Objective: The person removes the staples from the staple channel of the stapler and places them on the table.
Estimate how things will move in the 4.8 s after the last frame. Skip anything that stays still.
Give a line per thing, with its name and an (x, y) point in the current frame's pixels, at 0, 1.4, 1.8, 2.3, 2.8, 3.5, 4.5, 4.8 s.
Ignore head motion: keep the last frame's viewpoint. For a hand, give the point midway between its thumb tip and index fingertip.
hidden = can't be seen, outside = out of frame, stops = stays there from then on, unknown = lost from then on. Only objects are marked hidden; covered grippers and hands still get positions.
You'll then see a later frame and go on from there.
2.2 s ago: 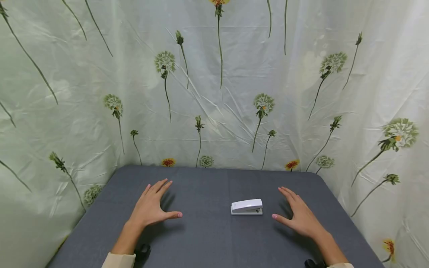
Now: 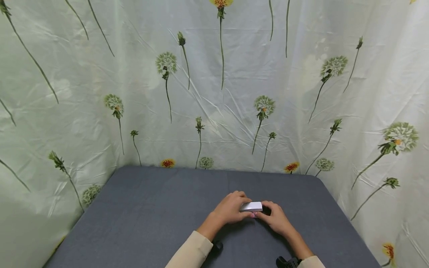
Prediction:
white stapler: (250, 208) (244, 207) (243, 208) (239, 209) (235, 209) (234, 209) (237, 211) (242, 212)
left hand: (252, 211) (242, 203) (236, 202) (228, 204) (220, 204) (215, 208) (234, 205) (240, 212)

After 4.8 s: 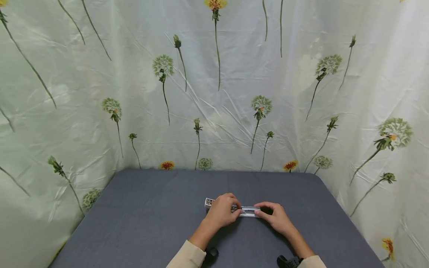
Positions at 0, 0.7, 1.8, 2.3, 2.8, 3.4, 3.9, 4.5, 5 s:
white stapler: (241, 211) (244, 211) (246, 211) (246, 211) (239, 212) (235, 211) (233, 210) stops
strip of staples: hidden hidden hidden hidden (242, 207) (233, 204) (224, 201) (212, 199) (199, 196)
left hand: (240, 212) (240, 212) (245, 209) (243, 211) (239, 209) (231, 207) (222, 203) (209, 202) (195, 199)

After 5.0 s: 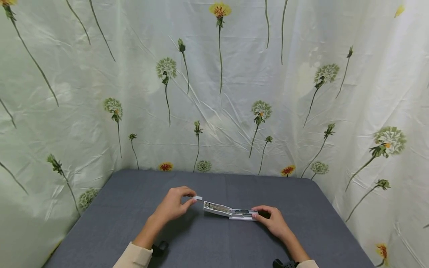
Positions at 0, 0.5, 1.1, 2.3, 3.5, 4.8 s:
strip of staples: (198, 198) (192, 205) (190, 209) (190, 212) hidden (189, 213)
left hand: (194, 201) (189, 207) (186, 211) (185, 215) (191, 205) (226, 203)

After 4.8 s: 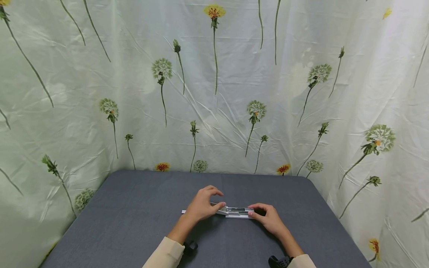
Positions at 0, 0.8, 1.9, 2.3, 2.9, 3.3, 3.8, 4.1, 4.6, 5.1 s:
white stapler: (229, 211) (237, 213) (215, 208) stops
left hand: (222, 201) (234, 211) (245, 215) (243, 214) (244, 214) (243, 214) (246, 211) stops

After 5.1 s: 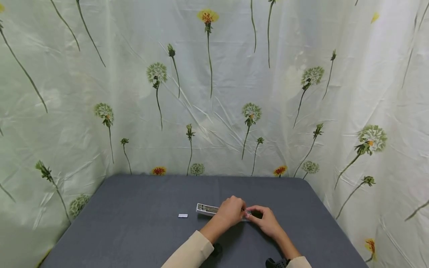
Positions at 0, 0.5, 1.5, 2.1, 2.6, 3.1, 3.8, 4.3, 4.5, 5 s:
white stapler: (212, 211) (211, 211) (237, 216) (229, 215) (224, 214) stops
strip of staples: hidden hidden (239, 211) (230, 207) (222, 204) (214, 202) (199, 198) (183, 198) (179, 200) (173, 206)
left hand: (243, 214) (242, 214) (237, 212) (228, 209) (220, 207) (211, 205) (195, 201) (179, 201) (175, 203) (169, 208)

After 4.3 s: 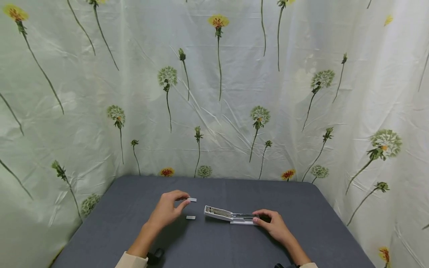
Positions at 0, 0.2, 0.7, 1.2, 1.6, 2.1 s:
strip of staples: (192, 199) (188, 202) (182, 207) (179, 210) (180, 214) (180, 216)
left hand: (188, 202) (184, 204) (177, 209) (175, 212) (174, 215) (175, 217)

